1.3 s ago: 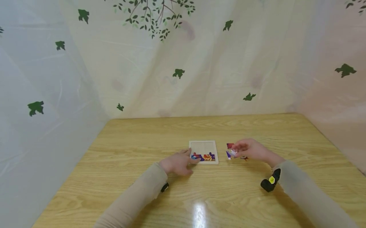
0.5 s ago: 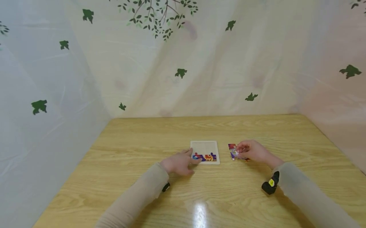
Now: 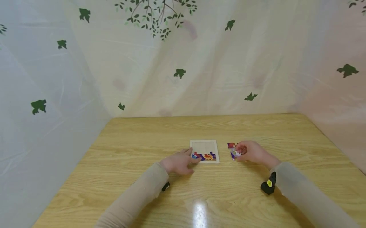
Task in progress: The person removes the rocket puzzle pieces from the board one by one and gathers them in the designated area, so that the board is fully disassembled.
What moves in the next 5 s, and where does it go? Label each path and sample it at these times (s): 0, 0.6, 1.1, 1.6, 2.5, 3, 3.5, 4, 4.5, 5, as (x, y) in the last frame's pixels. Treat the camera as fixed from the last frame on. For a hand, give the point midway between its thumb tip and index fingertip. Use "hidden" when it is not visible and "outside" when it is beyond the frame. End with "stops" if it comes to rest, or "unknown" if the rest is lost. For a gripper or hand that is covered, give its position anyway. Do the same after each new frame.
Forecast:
right hand: (236, 156) (234, 156) (234, 156) (234, 156) (234, 154) (229, 154) (219, 152) (211, 150) (209, 156) (210, 158)

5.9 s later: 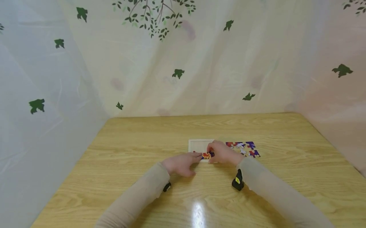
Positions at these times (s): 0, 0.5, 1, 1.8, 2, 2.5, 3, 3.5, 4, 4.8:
orange and purple corner puzzle piece: (209, 155) (210, 156) (210, 154) (212, 156) (215, 156) (227, 156) (246, 156) (260, 160) (262, 164) (261, 163)
right hand: (209, 158) (209, 158) (209, 156) (211, 158) (213, 157) (225, 157) (244, 158) (258, 162) (260, 166) (259, 165)

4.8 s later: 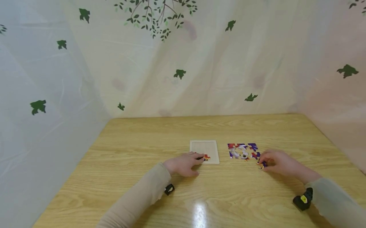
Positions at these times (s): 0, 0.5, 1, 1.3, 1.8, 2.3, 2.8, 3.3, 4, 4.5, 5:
right hand: (260, 168) (260, 168) (260, 167) (260, 165) (246, 159) (224, 153) (208, 149) (205, 154) (204, 156) stops

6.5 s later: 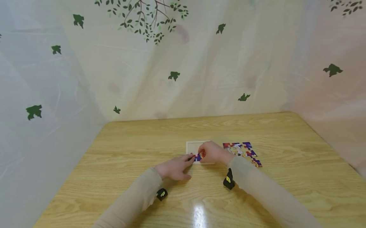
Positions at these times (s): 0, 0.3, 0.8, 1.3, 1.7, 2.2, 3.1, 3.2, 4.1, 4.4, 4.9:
purple and red puzzle piece: (200, 157) (201, 157) (206, 157) (219, 156) (230, 156) (240, 159) (239, 162) (240, 162) (240, 164) stops
right hand: (200, 159) (201, 159) (205, 158) (217, 159) (228, 157) (237, 162) (239, 164) (239, 164) (240, 165) (240, 164) (238, 156)

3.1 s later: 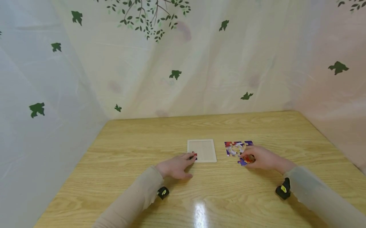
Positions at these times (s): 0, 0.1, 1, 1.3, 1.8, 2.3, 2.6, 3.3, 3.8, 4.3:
right hand: (242, 163) (242, 163) (243, 164) (243, 163) (242, 155) (226, 152) (214, 154) (198, 154) (195, 156) (194, 158)

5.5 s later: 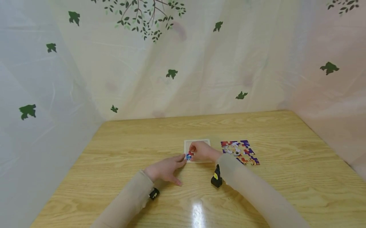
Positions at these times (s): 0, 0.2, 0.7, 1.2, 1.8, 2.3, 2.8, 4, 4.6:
blue and red corner puzzle piece: (190, 156) (190, 156) (189, 154) (191, 154) (190, 154) (195, 152) (205, 151) (230, 162) (229, 164)
right hand: (191, 156) (191, 156) (190, 155) (192, 152) (191, 151) (195, 149) (205, 148) (228, 159) (228, 161)

